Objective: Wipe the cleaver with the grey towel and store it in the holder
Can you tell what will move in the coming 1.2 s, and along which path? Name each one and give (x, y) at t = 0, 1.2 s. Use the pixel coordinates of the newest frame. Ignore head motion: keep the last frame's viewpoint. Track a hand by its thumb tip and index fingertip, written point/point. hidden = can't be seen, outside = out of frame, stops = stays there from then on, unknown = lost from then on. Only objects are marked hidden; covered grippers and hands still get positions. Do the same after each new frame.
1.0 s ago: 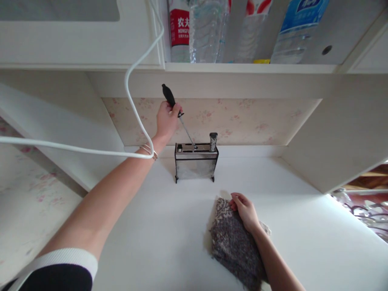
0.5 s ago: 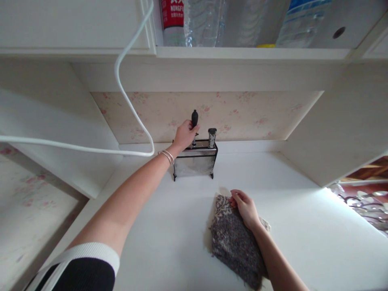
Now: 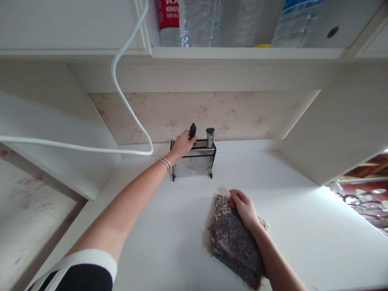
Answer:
black-handled honing steel: (192, 136) (218, 139)
metal knife holder: (194, 160) (216, 156)
grey towel: (237, 241) (282, 232)
left hand: (197, 137)/(194, 137) (204, 170)/(201, 156)
right hand: (231, 192)/(229, 192) (266, 229)/(263, 223)

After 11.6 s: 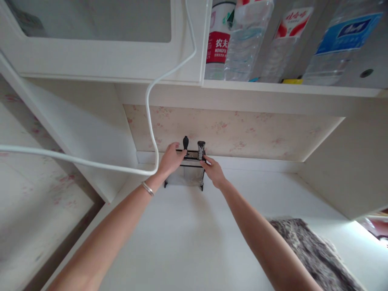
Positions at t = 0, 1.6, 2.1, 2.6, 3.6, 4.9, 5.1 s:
black-handled honing steel: (186, 149) (126, 227) (137, 256) (137, 249) (134, 247) (131, 244) (131, 244)
steel cleaver: (201, 151) (199, 150) (197, 137) (212, 156) (159, 232) stops
grey towel: (315, 255) (315, 255) (315, 255) (315, 255) (315, 255) (305, 262) (277, 261)
left hand: (185, 151)/(181, 146) (128, 259)/(115, 268) (132, 290)/(132, 284) (132, 283)/(135, 260) (129, 277)/(130, 259) (125, 275)/(129, 255) (127, 273)/(130, 254)

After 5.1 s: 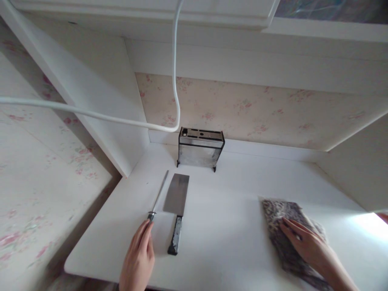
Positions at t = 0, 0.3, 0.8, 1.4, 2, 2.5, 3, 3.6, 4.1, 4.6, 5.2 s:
steel cleaver: (177, 205) (177, 205) (177, 205) (177, 205) (177, 205) (177, 205) (177, 205) (178, 205) (206, 207) (243, 210) (232, 229)
metal knife holder: (200, 150) (200, 150) (200, 150) (200, 150) (193, 145) (192, 141) stops
grey towel: (295, 240) (220, 232) (213, 233) (213, 231) (213, 231) (213, 231) (213, 231) (247, 222) (253, 237) (255, 251) (264, 238)
left hand: (151, 237)/(153, 222) (150, 239)/(154, 225) (150, 243)/(156, 228) (175, 260)/(185, 250) (175, 254)/(185, 249) (171, 251)/(179, 244) (173, 243)/(175, 235) (182, 230)/(177, 233) (211, 245)/(207, 236) (234, 278)/(234, 248) (219, 277)/(232, 259)
right hand: (285, 227)/(280, 221) (215, 223)/(213, 213) (216, 225)/(211, 212) (220, 183)/(227, 166) (206, 138)/(211, 132) (212, 148)/(218, 140) (217, 256)/(216, 234) (253, 231)/(249, 215) (267, 241)/(254, 234) (261, 257)/(249, 234) (270, 230)/(261, 220)

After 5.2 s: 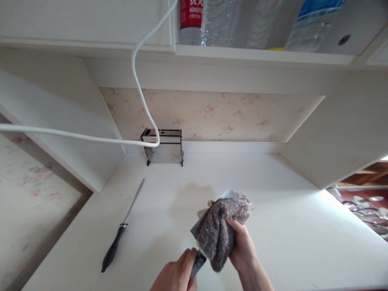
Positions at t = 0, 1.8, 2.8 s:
steel cleaver: (203, 226) (180, 217) (208, 225)
grey towel: (222, 227) (266, 203) (270, 209)
left hand: (187, 276)/(201, 255) (158, 254)/(164, 251) (190, 266)/(196, 255)
right hand: (226, 218)/(222, 212) (275, 196)/(265, 190) (275, 199)/(271, 194)

